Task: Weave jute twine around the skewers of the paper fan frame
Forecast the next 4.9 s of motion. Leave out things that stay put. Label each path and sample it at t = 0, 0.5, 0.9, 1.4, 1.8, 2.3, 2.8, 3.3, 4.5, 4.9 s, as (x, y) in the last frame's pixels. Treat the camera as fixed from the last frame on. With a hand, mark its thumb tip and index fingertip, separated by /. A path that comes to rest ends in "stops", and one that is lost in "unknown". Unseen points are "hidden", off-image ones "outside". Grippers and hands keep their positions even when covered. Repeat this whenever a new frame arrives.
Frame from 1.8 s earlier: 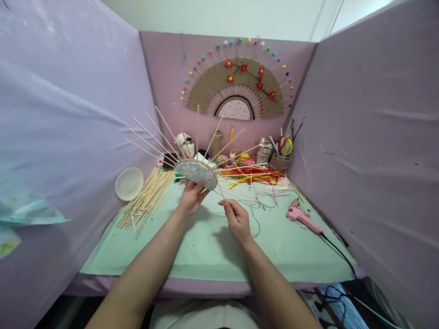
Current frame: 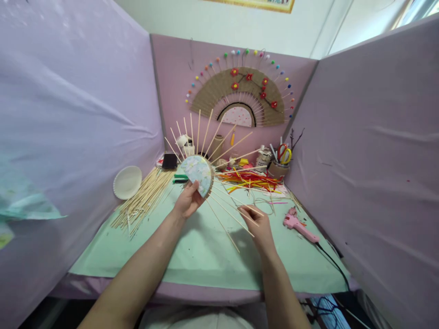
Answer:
paper fan frame with skewers: (200, 174) (209, 181) (211, 183) (215, 184) (215, 185) (208, 181) (199, 175) (197, 176) (213, 183) (217, 186)
jute twine strand: (239, 207) (219, 223) (218, 221) (229, 196) (226, 196) (220, 203) (243, 209) (251, 214) (216, 225) (230, 196)
left hand: (199, 179)/(199, 172) (206, 186)/(214, 188) (208, 188)/(217, 191) (211, 189)/(219, 192) (212, 190)/(221, 192) (207, 185)/(213, 183) (199, 180)/(200, 175) (198, 179)/(197, 176) (210, 189)/(217, 186) (215, 192)/(222, 189)
right hand: (240, 209)/(239, 214) (218, 226)/(218, 232) (219, 226)/(217, 228) (232, 207)/(228, 197) (230, 203)/(223, 196) (217, 208)/(218, 203) (246, 215)/(245, 211) (254, 216)/(253, 216) (228, 228)/(227, 216) (232, 205)/(227, 193)

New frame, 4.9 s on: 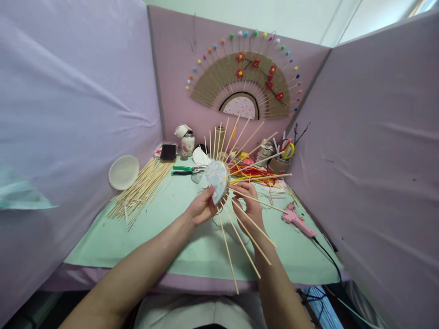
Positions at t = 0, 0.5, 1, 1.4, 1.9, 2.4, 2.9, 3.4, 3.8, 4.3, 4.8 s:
paper fan frame with skewers: (217, 179) (214, 179) (212, 177) (212, 176) (209, 174) (208, 173) (205, 171) (207, 175) stops
jute twine strand: (232, 189) (227, 199) (222, 207) (222, 208) (237, 216) (271, 218) (252, 222) (238, 234) (239, 239) (241, 241) (271, 227)
left hand: (215, 185)/(222, 182) (213, 184)/(220, 182) (213, 182)/(217, 177) (213, 182)/(219, 177) (211, 181)/(216, 178) (210, 180)/(212, 175) (205, 177)/(213, 176) (207, 182)/(215, 180) (211, 183)/(215, 183) (214, 184)/(215, 181) (216, 186)/(216, 181)
right hand: (233, 199)/(229, 186) (226, 202)/(229, 194) (220, 207)/(222, 217) (221, 208)/(222, 217) (239, 215)/(238, 219) (277, 219)/(274, 221) (256, 225)/(253, 227) (212, 238)/(209, 243) (212, 243)/(207, 246) (218, 249)/(214, 250) (276, 231)/(273, 230)

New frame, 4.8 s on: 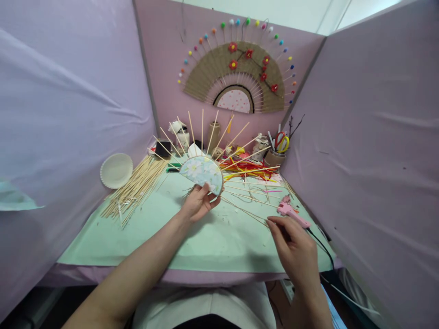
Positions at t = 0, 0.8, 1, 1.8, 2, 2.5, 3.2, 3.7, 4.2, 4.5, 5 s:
paper fan frame with skewers: (204, 172) (219, 184) (221, 186) (209, 179) (206, 177) (207, 178) (228, 192) (206, 179) (210, 183) stops
jute twine strand: (264, 219) (254, 190) (245, 185) (242, 187) (240, 187) (235, 194) (247, 191) (235, 191) (229, 197) stops
left hand: (210, 181)/(211, 177) (220, 191)/(226, 192) (222, 194)/(227, 194) (215, 187)/(217, 183) (212, 185)/(214, 180) (212, 185)/(215, 181) (227, 201)/(234, 200) (211, 186)/(215, 182) (216, 191)/(219, 186) (218, 191)/(220, 187) (217, 191)/(220, 192)
right hand: (269, 224)/(267, 222) (255, 187)/(255, 191) (247, 182)/(247, 186) (244, 190)/(242, 186) (242, 192)/(239, 186) (234, 194)/(233, 196) (247, 188)/(244, 192) (239, 189)/(234, 190) (226, 201)/(229, 204) (225, 201)/(229, 206) (224, 201)/(230, 208)

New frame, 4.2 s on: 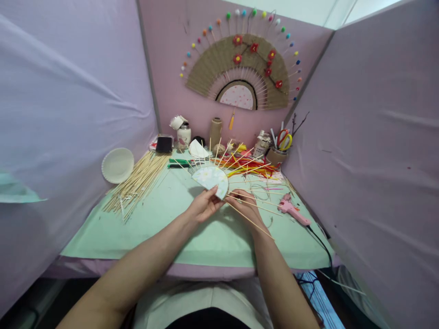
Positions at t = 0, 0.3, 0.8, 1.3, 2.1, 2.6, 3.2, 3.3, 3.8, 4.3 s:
jute twine strand: (231, 194) (231, 194) (232, 194) (231, 193) (227, 193) (228, 194) (230, 194) (231, 194) (233, 193) (243, 192)
right hand: (227, 198)/(230, 201) (227, 198)/(231, 203) (226, 197)/(232, 204) (226, 197)/(230, 203) (226, 197)/(226, 196) (227, 195)/(228, 198) (226, 200)/(226, 200) (228, 199)/(230, 203) (231, 193)/(233, 196) (244, 188)/(248, 189)

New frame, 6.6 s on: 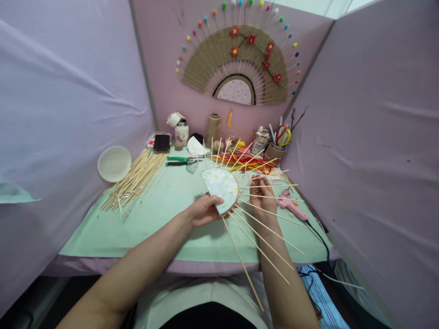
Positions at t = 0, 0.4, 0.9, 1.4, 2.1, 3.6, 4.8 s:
paper fan frame with skewers: (222, 187) (219, 185) (211, 179) (193, 169) (217, 182) (211, 179) (215, 182)
jute twine strand: (251, 183) (255, 182) (259, 183) (259, 184) (250, 179) (258, 184) (262, 180)
left hand: (224, 202)/(233, 196) (224, 200)/(231, 195) (217, 191)/(223, 187) (206, 179)/(206, 174) (217, 195)/(225, 191) (209, 191)/(220, 184) (210, 195)/(226, 188)
right hand: (257, 179)/(263, 178) (263, 179)/(269, 177) (264, 180)/(269, 179) (274, 184)/(275, 181) (253, 181)/(259, 172) (273, 181)/(271, 179) (278, 179)/(276, 174)

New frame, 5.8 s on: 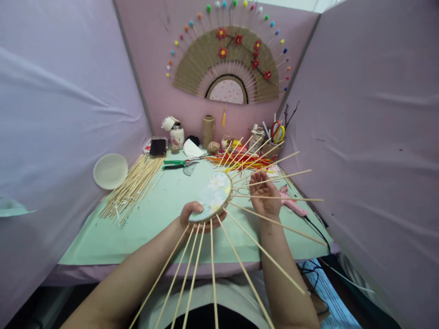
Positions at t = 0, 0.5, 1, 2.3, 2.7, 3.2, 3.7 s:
paper fan frame with skewers: (213, 195) (212, 187) (210, 184) (210, 184) (216, 189) (218, 191) (203, 178)
jute twine strand: (250, 180) (254, 178) (257, 182) (258, 182) (268, 184) (295, 190) (278, 174)
left hand: (201, 207)/(224, 205) (205, 198)/(219, 195) (205, 196)/(217, 196) (207, 195)/(217, 195) (212, 201)/(222, 195) (214, 202)/(222, 199) (199, 192)/(209, 187)
right hand: (266, 179)/(264, 172) (269, 179)/(270, 173) (275, 180)/(274, 176) (279, 181)/(277, 177) (297, 184)/(296, 179) (340, 193)/(333, 182) (318, 174)/(306, 162)

